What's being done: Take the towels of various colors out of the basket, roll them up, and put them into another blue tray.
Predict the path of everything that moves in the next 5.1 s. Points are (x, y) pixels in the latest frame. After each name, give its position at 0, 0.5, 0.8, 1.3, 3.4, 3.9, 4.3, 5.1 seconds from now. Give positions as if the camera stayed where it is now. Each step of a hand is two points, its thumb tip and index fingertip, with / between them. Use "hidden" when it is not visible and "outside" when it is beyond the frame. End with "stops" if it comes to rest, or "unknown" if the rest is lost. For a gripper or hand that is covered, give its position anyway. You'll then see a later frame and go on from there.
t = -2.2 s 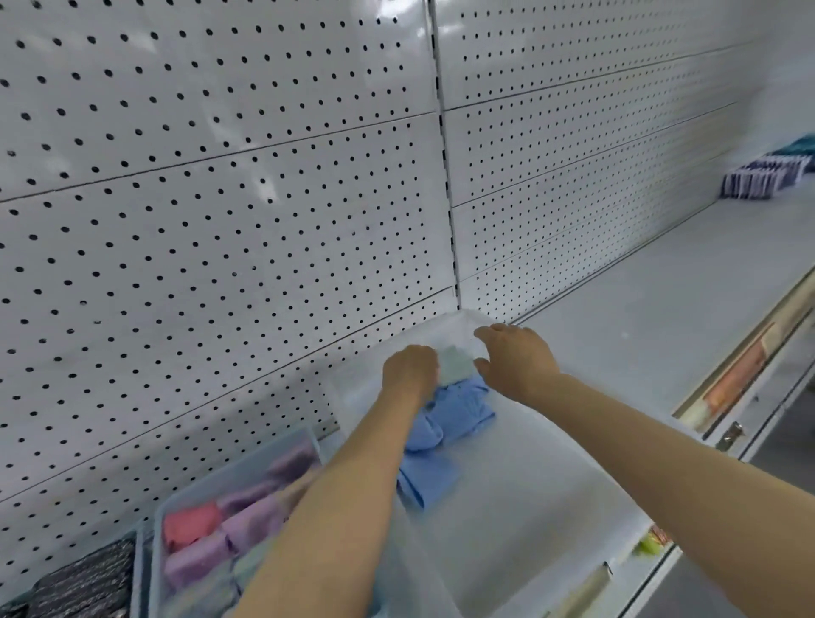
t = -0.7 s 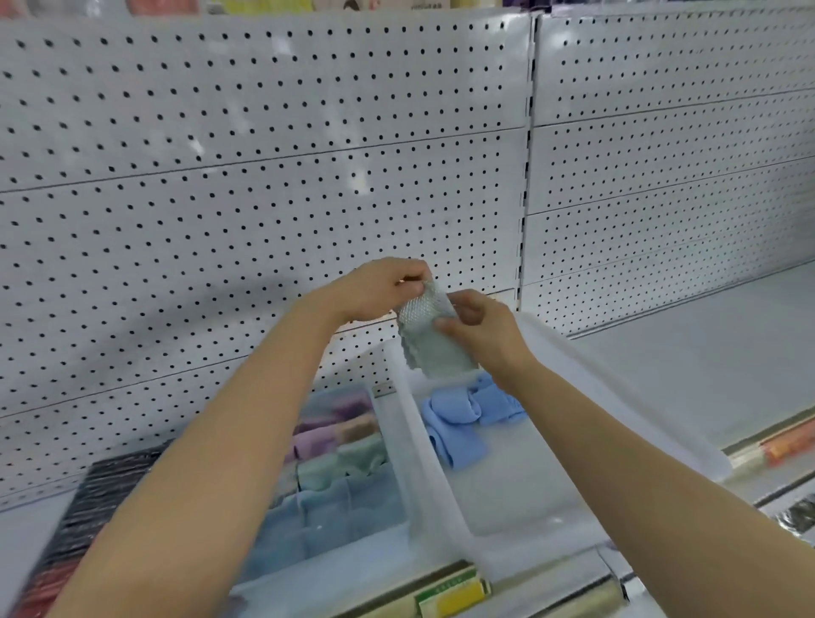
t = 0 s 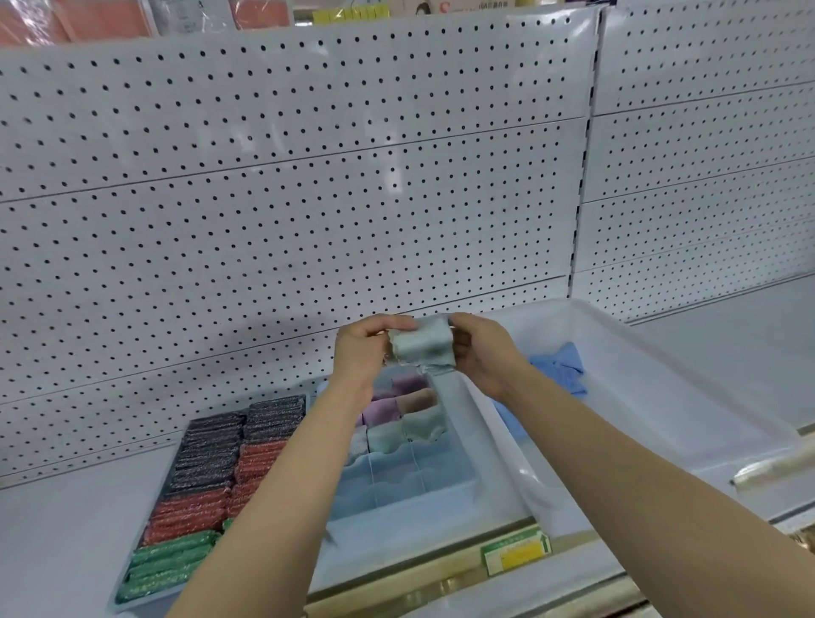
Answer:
pale green towel: (423, 345) (374, 380) (353, 453) (356, 472) stops
blue towel: (512, 423) (512, 423) (512, 423) (512, 423) (493, 399) (504, 282) (452, 292) (372, 301)
left hand: (398, 344)/(411, 325) (375, 399)/(374, 371) (340, 462)/(340, 455) (353, 468)/(359, 456) (534, 391)/(523, 389) (480, 260)/(477, 267) (434, 255)/(443, 247) (353, 238)/(359, 248)
right hand: (445, 319)/(434, 325) (381, 386)/(383, 373) (367, 462)/(355, 457) (364, 472)/(350, 464) (585, 360)/(572, 352) (508, 294)/(515, 304) (441, 275)/(440, 279) (405, 286)/(375, 264)

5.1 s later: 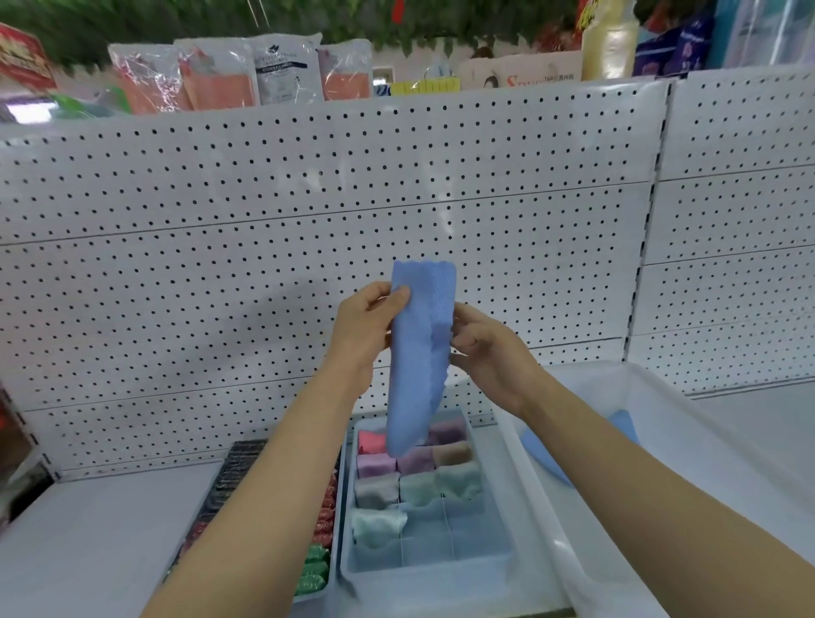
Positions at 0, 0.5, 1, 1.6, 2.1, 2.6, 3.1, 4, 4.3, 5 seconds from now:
blue towel: (420, 354) (421, 377) (414, 388) (408, 411) (421, 397) (419, 376) (396, 372) (419, 462) (419, 499) (411, 520)
left hand: (407, 290)/(412, 299) (403, 312)/(382, 269) (404, 312)/(403, 302) (410, 321)/(401, 309) (430, 360)/(425, 343) (436, 436)/(423, 434) (396, 366)/(390, 357) (410, 454)/(412, 421) (391, 520)/(398, 500) (394, 516)/(400, 495)
right hand: (453, 341)/(426, 316) (424, 308)/(414, 313) (417, 311)/(406, 311) (409, 339)/(393, 335) (420, 372)/(411, 363) (432, 348)/(410, 330) (427, 337)/(406, 328) (417, 466)/(418, 453) (436, 498)/(428, 487) (421, 516)/(425, 509)

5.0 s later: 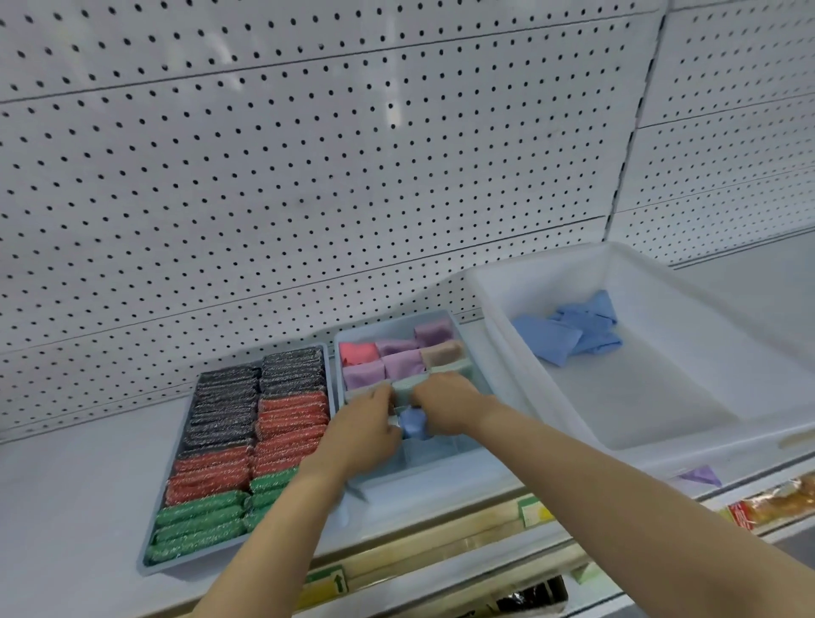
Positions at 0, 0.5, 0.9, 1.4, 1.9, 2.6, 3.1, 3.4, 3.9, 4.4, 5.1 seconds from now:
blue towel: (546, 338) (546, 338) (546, 338) (579, 331) (579, 233) (481, 269) (459, 314) (459, 344) (455, 398) (450, 408) (469, 406)
left hand: (394, 421)/(397, 401) (423, 340)/(419, 335) (544, 297)/(536, 290) (550, 328)/(545, 324) (522, 215)/(530, 213) (449, 264)/(439, 223) (450, 312)/(444, 304) (448, 343)/(447, 336) (439, 428)/(438, 416) (458, 424)/(441, 395) (530, 298)/(517, 270)
right hand: (421, 417)/(423, 409) (442, 354)/(441, 341) (585, 291)/(587, 261) (625, 280)/(623, 250) (571, 216)/(570, 220) (488, 258)/(497, 231) (457, 332)/(449, 296) (460, 359)/(473, 346) (475, 382)/(458, 383) (436, 401)/(455, 401) (555, 302)/(560, 282)

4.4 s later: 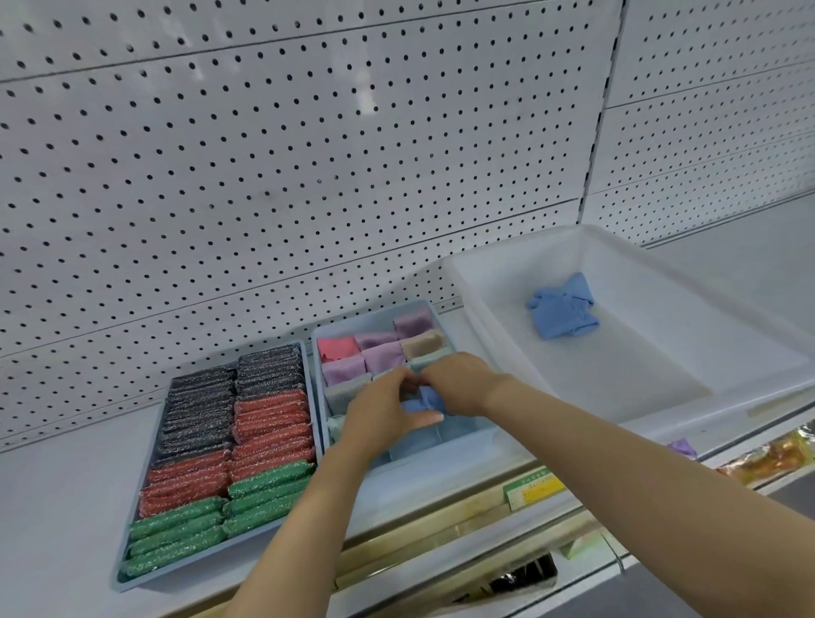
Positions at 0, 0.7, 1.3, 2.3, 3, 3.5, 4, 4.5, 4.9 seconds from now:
blue towel: (432, 399) (451, 394) stops
blue towel: (558, 316) (563, 315) (568, 314) (539, 223) (414, 324) (359, 439) (371, 450) stops
left hand: (440, 414)/(422, 386) (506, 283)/(493, 256) (550, 309)/(545, 307) (528, 187)/(523, 187) (403, 325)/(410, 300) (355, 450)/(352, 430) (356, 438)/(358, 435) (402, 363)/(397, 345) (534, 290)/(529, 275)
right hand: (418, 392)/(437, 391) (532, 286)/(535, 266) (644, 265)/(644, 244) (541, 243)/(543, 232) (427, 334)/(414, 298) (380, 447)/(386, 432) (385, 446)/(386, 449) (438, 350)/(427, 330) (596, 300)/(590, 276)

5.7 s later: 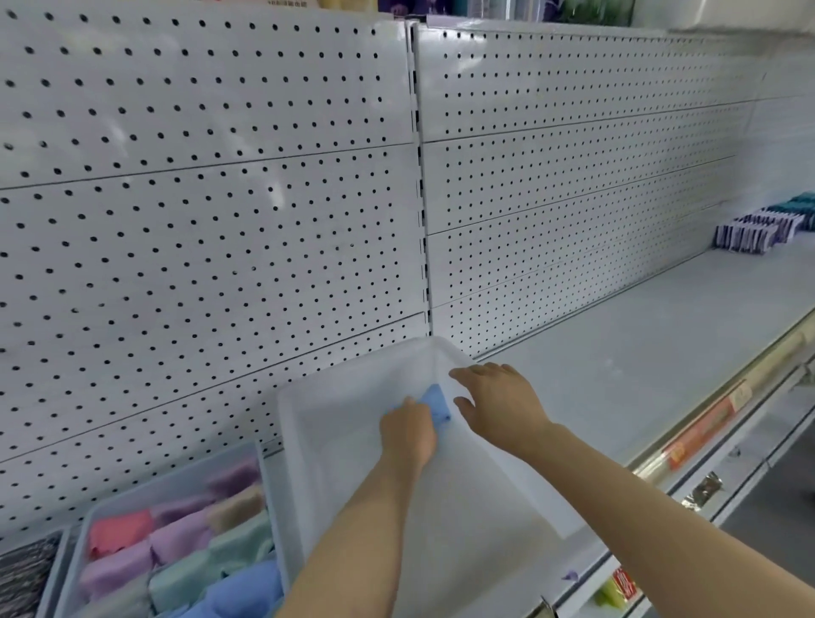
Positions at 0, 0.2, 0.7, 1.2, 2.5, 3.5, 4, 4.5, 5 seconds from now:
blue towel: (430, 412) (423, 381) (332, 370) (218, 473) outside hidden hidden hidden hidden
blue towel: (392, 441) (392, 441) (392, 441) (392, 441) (392, 441) (392, 441) (436, 403) (427, 404) (341, 382)
left hand: (423, 416)/(424, 420) (416, 355)/(417, 357) (306, 347)/(311, 350) (196, 482)/(196, 455) outside (358, 416)/(358, 389) (416, 418)/(421, 401) (414, 392)/(418, 401) (319, 362)/(330, 359)
right hand: (461, 393)/(455, 373) (446, 374)/(443, 350) (334, 362)/(354, 318) (229, 483)/(214, 461) outside (400, 434)/(402, 399) (453, 380)/(453, 357) (457, 385)/(455, 363) (349, 359)/(362, 334)

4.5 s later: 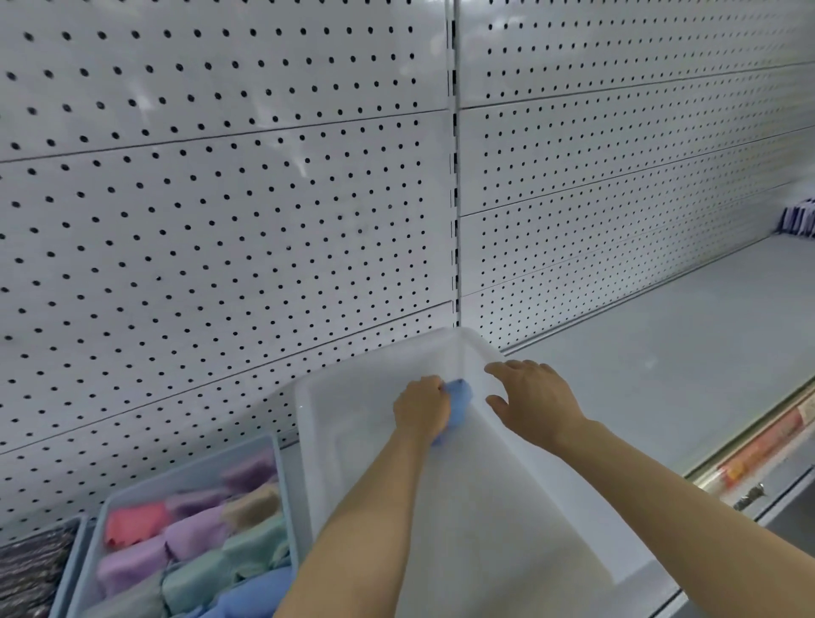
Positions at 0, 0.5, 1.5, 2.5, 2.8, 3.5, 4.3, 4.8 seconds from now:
blue towel: (453, 403) (364, 385) (245, 609) outside outside outside outside outside
left hand: (439, 389)/(443, 398) (339, 362)/(350, 359) (217, 588)/(246, 562) outside outside outside (203, 568)/(204, 557) outside
right hand: (489, 388)/(486, 362) (371, 360)/(387, 331) outside/(236, 559) outside outside (235, 616)/(246, 617) (256, 536)/(248, 535) outside/(261, 581)

